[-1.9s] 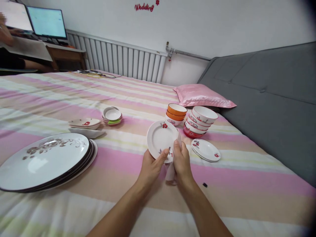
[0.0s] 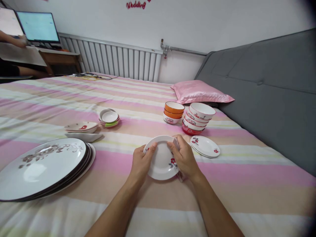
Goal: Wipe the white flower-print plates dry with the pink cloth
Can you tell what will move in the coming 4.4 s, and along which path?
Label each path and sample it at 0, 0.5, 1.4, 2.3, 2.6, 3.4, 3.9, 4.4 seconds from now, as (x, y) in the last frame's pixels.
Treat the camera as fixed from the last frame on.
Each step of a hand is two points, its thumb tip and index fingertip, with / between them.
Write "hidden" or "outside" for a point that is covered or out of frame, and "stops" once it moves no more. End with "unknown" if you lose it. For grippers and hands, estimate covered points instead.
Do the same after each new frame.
small white plate with red flowers: (162, 157) (154, 150) (151, 144) (159, 141) (162, 140) (157, 145) (160, 141) (162, 149)
pink cloth: (178, 155) (172, 164) hidden (169, 160) (174, 155) (170, 162) (171, 158) (179, 161)
left hand: (157, 143)/(157, 150) (143, 140)/(146, 142) (141, 142)/(145, 142) (163, 148)/(161, 150) (172, 158)/(166, 153) (149, 141)/(151, 141) (156, 145)/(160, 144) (156, 144)/(159, 149)

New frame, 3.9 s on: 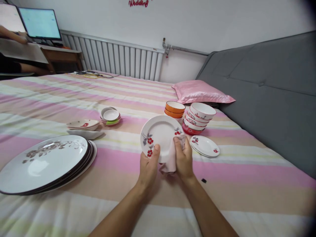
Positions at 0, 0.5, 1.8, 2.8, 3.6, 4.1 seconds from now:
small white plate with red flowers: (161, 139) (162, 148) (164, 153) (167, 156) (148, 140) (153, 135)
pink cloth: (172, 157) (179, 159) (183, 161) (189, 157) (158, 165) (158, 166)
left hand: (157, 143)/(161, 142) (157, 142)/(160, 147) (158, 143)/(158, 143) (153, 140)/(163, 145) (138, 138)/(142, 138) (144, 138)/(149, 140)
right hand: (177, 138)/(175, 139) (176, 139)/(176, 141) (175, 142)/(171, 142) (179, 143)/(174, 143) (158, 147)/(155, 157) (158, 147)/(156, 158)

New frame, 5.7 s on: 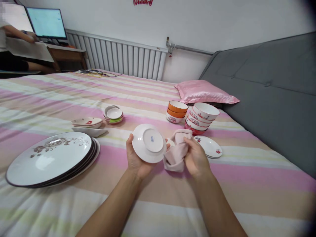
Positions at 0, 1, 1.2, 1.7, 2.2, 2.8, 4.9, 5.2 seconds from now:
small white plate with red flowers: (149, 143) (157, 151) (159, 153) (159, 149) (155, 154) (158, 155) (155, 150) (160, 157)
pink cloth: (177, 151) (159, 146) (162, 145) (187, 150) (154, 138) (162, 137) (154, 138) (165, 138)
right hand: (182, 138)/(182, 133) (153, 156)/(143, 142) (166, 147)/(159, 133) (200, 133)/(200, 129) (159, 150)/(152, 138) (166, 145)/(162, 131) (157, 155)/(156, 137) (168, 150)/(168, 131)

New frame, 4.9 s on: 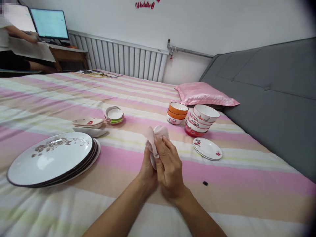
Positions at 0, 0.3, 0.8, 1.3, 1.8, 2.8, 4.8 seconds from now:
small white plate with red flowers: (156, 151) (161, 158) (160, 150) (147, 142) (138, 140) (156, 150) hidden
pink cloth: (156, 140) (166, 139) (173, 137) (161, 138) (149, 145) (159, 142) (153, 156)
left hand: (151, 145)/(161, 140) (159, 148)/(169, 144) (148, 145)/(161, 139) (129, 136)/(152, 129) (120, 137)/(151, 131) (143, 141)/(158, 136) unknown
right hand: (158, 156)/(157, 139) (169, 152)/(170, 133) (174, 145)/(173, 131) (162, 150)/(162, 136) (154, 161)/(147, 151) (163, 152)/(160, 133) (148, 167)/(164, 133)

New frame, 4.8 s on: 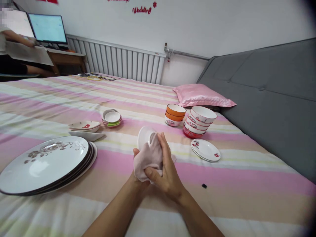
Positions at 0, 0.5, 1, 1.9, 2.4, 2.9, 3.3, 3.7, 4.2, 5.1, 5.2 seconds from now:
small white plate with red flowers: hidden hidden (154, 149) (153, 152) (168, 161) (174, 170) (163, 161) (153, 154) (145, 147) (167, 163) (169, 167)
pink cloth: (149, 160) (146, 164) (160, 161) (156, 151) (168, 149) (178, 147) (177, 162) (172, 160) (159, 152) (171, 160) (173, 163)
right hand: (144, 171)/(161, 136) (151, 159)/(155, 137) (168, 148)/(166, 144) (153, 159)/(161, 135) unknown

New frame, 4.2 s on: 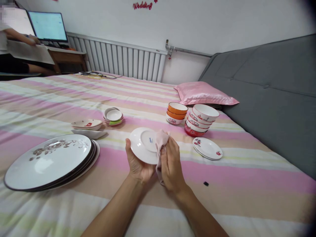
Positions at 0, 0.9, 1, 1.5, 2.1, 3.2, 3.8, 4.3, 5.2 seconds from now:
small white plate with red flowers: (147, 145) (169, 160) (171, 164) (163, 155) (165, 148) (167, 154) (164, 181) (167, 148) (175, 183)
pink cloth: (161, 150) (173, 157) (175, 161) (168, 154) (174, 149) (174, 144) (164, 155) (178, 151) (171, 158)
left hand: (130, 138)/(149, 130) (171, 163)/(176, 143) (173, 166)/(177, 145) (175, 163)/(164, 137) (169, 155)/(153, 131) (159, 145)/(159, 143) (164, 163)/(170, 154) (169, 150)/(167, 147) (169, 179)/(173, 172)
right hand: (163, 151)/(161, 135) (177, 145)/(174, 131) (181, 144)/(174, 134) (174, 145)/(170, 130) (174, 141)/(176, 133) (176, 141)/(174, 135) (167, 157)/(163, 152) (179, 139)/(180, 136) (173, 158)/(171, 155)

